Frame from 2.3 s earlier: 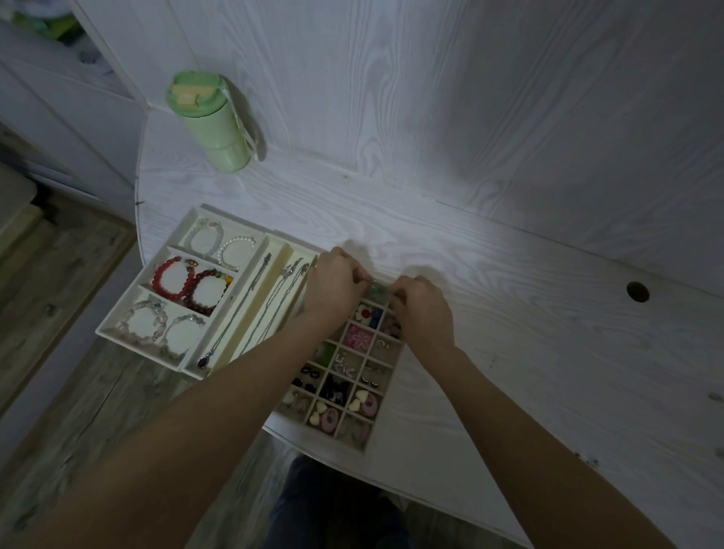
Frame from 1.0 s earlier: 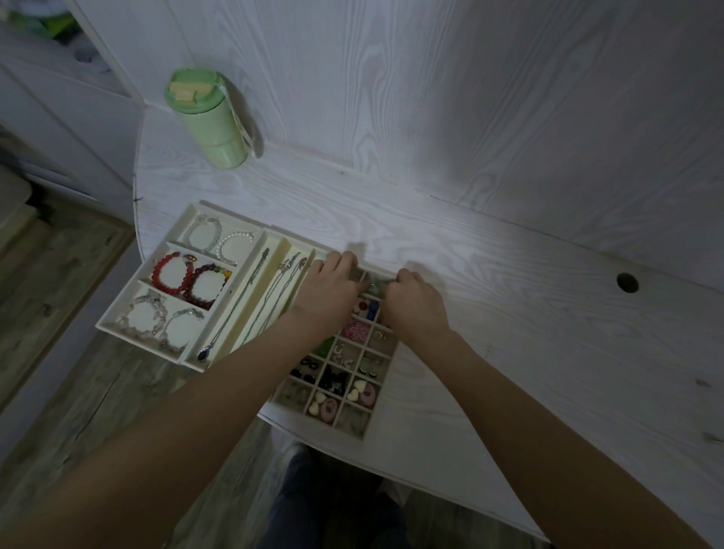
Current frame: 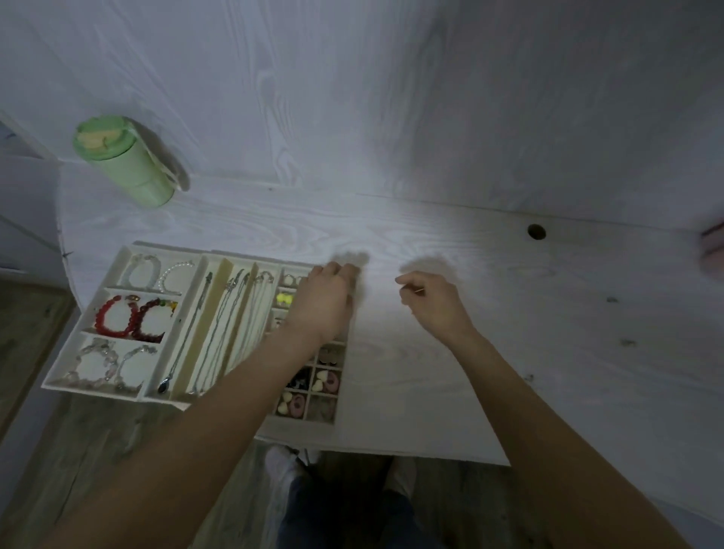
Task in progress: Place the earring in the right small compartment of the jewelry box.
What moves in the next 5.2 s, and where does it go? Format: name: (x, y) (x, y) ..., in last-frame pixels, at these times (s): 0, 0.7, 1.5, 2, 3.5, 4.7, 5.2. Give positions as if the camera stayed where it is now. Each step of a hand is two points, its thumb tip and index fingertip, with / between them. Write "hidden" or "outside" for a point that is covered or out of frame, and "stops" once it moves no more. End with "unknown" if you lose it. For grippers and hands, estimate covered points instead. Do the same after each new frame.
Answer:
silver dangling earring: hidden (528, 384) (556, 365) (566, 325) (334, 270) (337, 282) (335, 284)
silver dangling earring: (529, 378) (537, 386) (544, 372) (558, 340) (349, 274) (347, 283) (345, 286)
left hand: (342, 293)/(353, 264) (520, 394)/(521, 358) (526, 358)/(521, 358) (520, 306)/(521, 311) (328, 273)/(325, 276) (317, 287)/(344, 278) (310, 291)/(343, 275)
right hand: (404, 289)/(394, 279) (520, 399)/(527, 366) (552, 385)/(547, 371) (554, 318)/(558, 333) (352, 273)/(354, 274) (356, 282)/(354, 284) (359, 284)/(356, 291)

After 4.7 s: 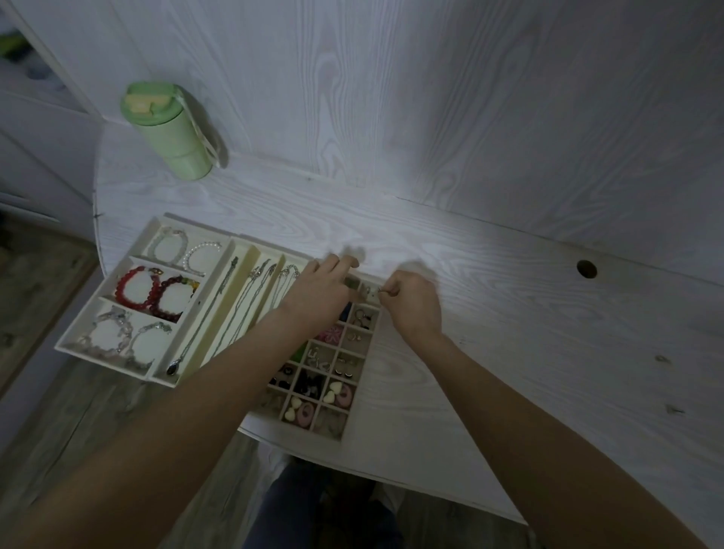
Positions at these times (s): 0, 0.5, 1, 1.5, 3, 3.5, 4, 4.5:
silver dangling earring: (365, 292) (363, 293) (363, 291) hidden (379, 286) (367, 290) stops
left hand: (342, 293)/(371, 286) (335, 295)/(371, 284) (338, 292)/(365, 281) (336, 297)/(366, 284) (379, 275)/(379, 282) (374, 272)/(372, 278) (358, 280)/(358, 277) (363, 280)/(360, 276)
right hand: (383, 292)/(381, 295) (387, 296)/(381, 303) (392, 300)/(385, 299) (385, 300)/(376, 297) (386, 272)/(377, 276) (379, 275)/(372, 274) (379, 290)/(378, 284) (386, 293)/(371, 297)

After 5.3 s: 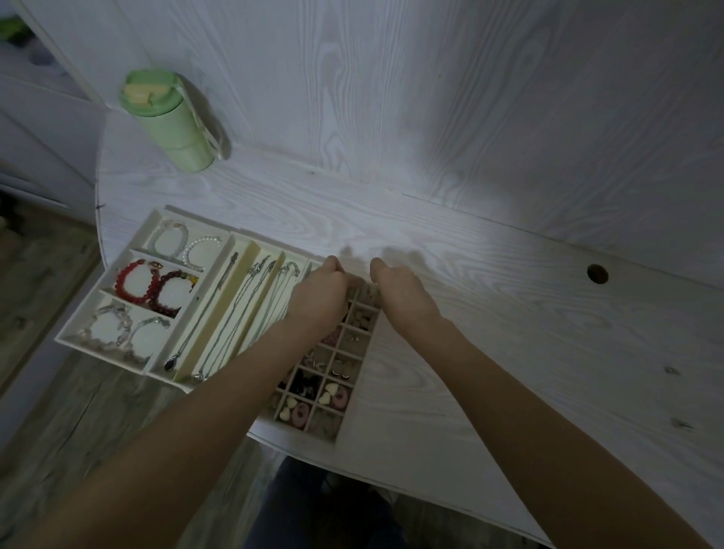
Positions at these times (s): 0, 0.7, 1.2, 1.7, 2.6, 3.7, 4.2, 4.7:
small silver hoop earring: (671, 370) (671, 370) (671, 370) (671, 370) (671, 370) (605, 370) (564, 360) (412, 350)
small silver hoop earring: (680, 423) (680, 423) (680, 423) (680, 423) (680, 423) (659, 421) (601, 383) (426, 365)
left hand: (334, 291)/(357, 276) (341, 296)/(360, 281) (345, 297)/(371, 283) (349, 304)/(370, 291) (636, 386)/(670, 359) (606, 372)/(607, 370) (561, 367)/(575, 364) (421, 355)/(419, 345)
right hand: (393, 293)/(378, 284) (404, 305)/(385, 293) (395, 306)/(386, 300) (397, 306)/(380, 289) (691, 439)/(717, 414) (651, 417)/(658, 423) (599, 363)/(598, 373) (419, 347)/(415, 353)

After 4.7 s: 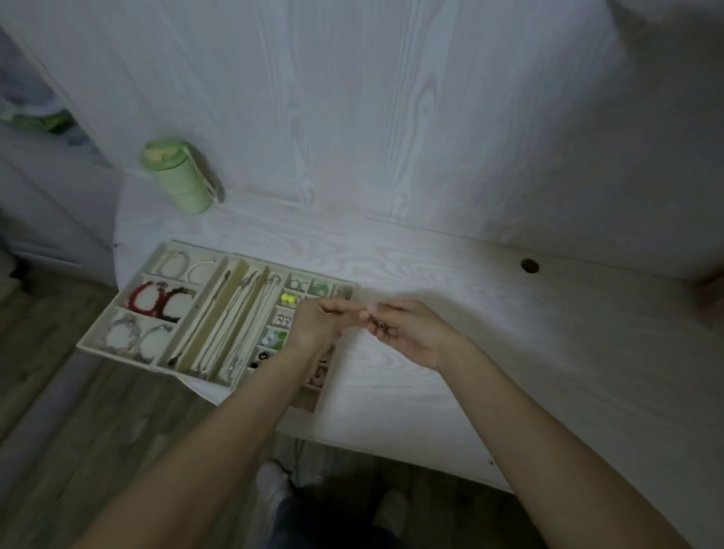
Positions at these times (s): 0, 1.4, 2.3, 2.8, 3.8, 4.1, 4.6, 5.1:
small silver hoop earring: (363, 314) (323, 329) (320, 330) (323, 330) (325, 330) hidden hidden hidden
small silver hoop earring: (371, 318) (329, 327) (329, 329) (330, 333) (331, 334) (341, 325) (309, 305) (295, 320)
left hand: (368, 314)/(367, 308) (317, 322)/(324, 326) (304, 336)/(316, 324) (301, 334)/(323, 321) (288, 330)/(327, 325) (295, 317)/(319, 304) (309, 311)/(310, 307) (295, 323)/(298, 319)
right hand: (366, 307)/(363, 312) (332, 327)/(332, 334) (337, 324)/(339, 332) (342, 333)/(327, 330) (344, 333)/(332, 334) (343, 327)/(326, 315) (308, 314)/(310, 302) (294, 322)/(299, 315)

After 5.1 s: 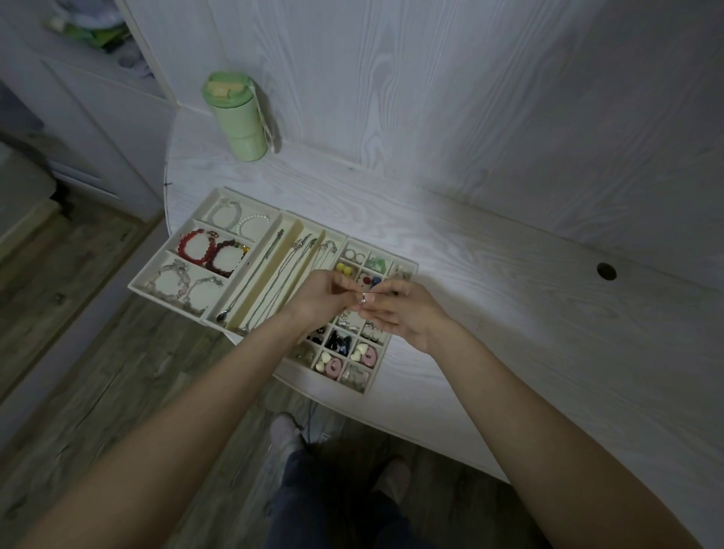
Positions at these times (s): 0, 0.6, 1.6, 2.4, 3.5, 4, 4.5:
small silver hoop earring: (363, 298) (364, 305) (350, 312) (361, 308) (347, 309) stops
left hand: (360, 300)/(366, 296) (331, 301)/(336, 297) (308, 316)/(328, 297) (310, 318)/(344, 293) (307, 321)/(340, 294) (304, 314)/(342, 289) (311, 315)/(346, 295)
right hand: (362, 299)/(368, 292) (363, 304)/(359, 304) (368, 322)/(356, 318) (371, 305)/(363, 310) (365, 317)/(356, 315) (366, 316)/(356, 312) (358, 315)/(350, 313)

